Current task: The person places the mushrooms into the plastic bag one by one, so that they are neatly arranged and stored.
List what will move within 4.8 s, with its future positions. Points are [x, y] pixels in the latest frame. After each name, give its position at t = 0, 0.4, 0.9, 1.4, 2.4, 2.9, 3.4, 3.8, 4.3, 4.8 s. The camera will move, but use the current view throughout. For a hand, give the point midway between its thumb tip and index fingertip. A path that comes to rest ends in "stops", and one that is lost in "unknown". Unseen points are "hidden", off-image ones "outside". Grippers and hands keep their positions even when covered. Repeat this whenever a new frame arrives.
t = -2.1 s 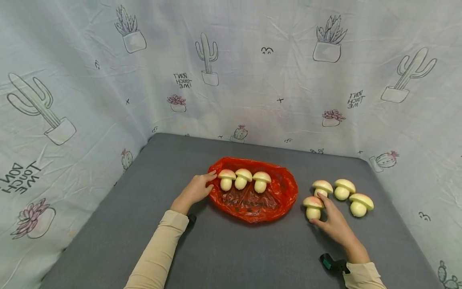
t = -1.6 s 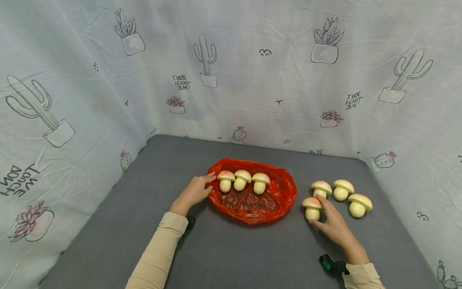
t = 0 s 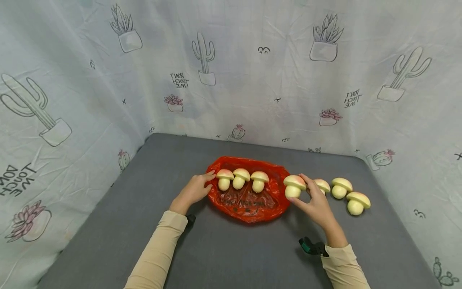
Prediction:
cream and pink toy mushroom: [294, 186] [281, 180] [277, 180] [276, 181] [274, 184] stops
right hand: [295, 187] [280, 180] [277, 180] [275, 181] [274, 184] [279, 182] [308, 183] [330, 186] [353, 185] [359, 192]

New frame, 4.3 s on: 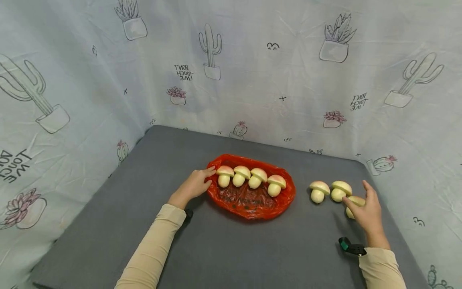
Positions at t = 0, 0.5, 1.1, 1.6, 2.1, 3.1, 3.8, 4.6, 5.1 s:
cream and pink toy mushroom: [354, 206] [354, 206] [355, 206] [357, 208] [356, 208] [323, 209] [311, 199] [279, 183] [262, 181]
right hand: [355, 190] [360, 197] [357, 204] [359, 206] [358, 208] [323, 207] [309, 199] [276, 183] [259, 179]

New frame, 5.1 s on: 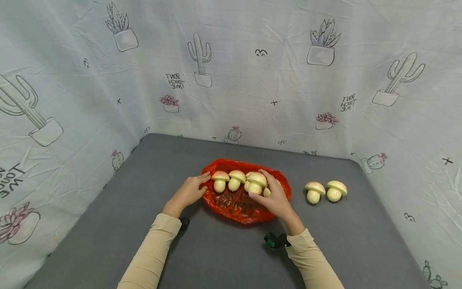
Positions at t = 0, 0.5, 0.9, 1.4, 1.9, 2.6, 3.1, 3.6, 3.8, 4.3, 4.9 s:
cream and pink toy mushroom: [256, 184] [241, 184] [231, 190] [226, 196] stops
right hand: [253, 182] [237, 183] [227, 189] [222, 196] [220, 196] [222, 196] [229, 194] [248, 189] [257, 187] [285, 185] [326, 185]

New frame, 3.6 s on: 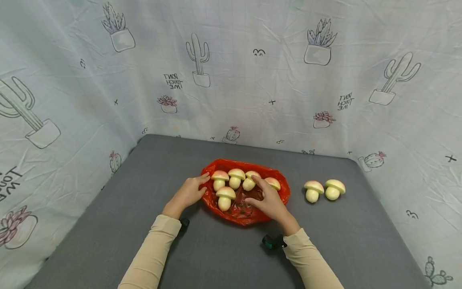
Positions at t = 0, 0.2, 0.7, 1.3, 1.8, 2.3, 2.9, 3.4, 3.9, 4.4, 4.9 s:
cream and pink toy mushroom: [334, 189] [334, 189] [334, 189] [334, 189] [334, 189] [334, 189] [334, 189] [336, 189] [335, 183] [319, 178] [292, 184]
right hand: [246, 189] [256, 186] [284, 184] [324, 184] [337, 186] [338, 187] [335, 189] [337, 188] [336, 182] [319, 178] [292, 185]

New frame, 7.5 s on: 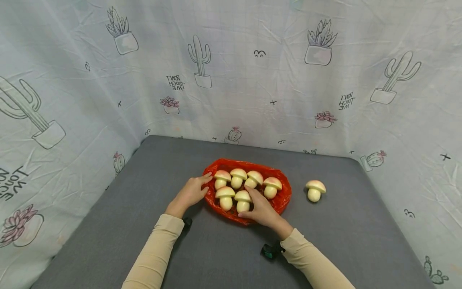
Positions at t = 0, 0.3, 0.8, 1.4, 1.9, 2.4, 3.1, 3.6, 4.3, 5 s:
cream and pink toy mushroom: [315, 190] [315, 190] [315, 190] [315, 190] [315, 190] [315, 190] [317, 189] [312, 188] [287, 191] [269, 198]
right hand: [240, 200] [241, 200] [249, 195] [271, 189] [298, 183] [321, 186] [314, 188] [308, 189] [283, 191] [264, 199]

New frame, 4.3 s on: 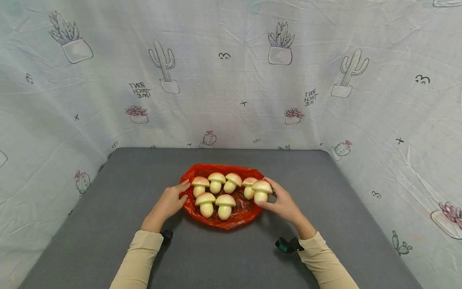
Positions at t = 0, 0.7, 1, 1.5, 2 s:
cream and pink toy mushroom: [261, 192] [245, 201] [244, 202] stops
right hand: [259, 191] [242, 200] [241, 203] stops

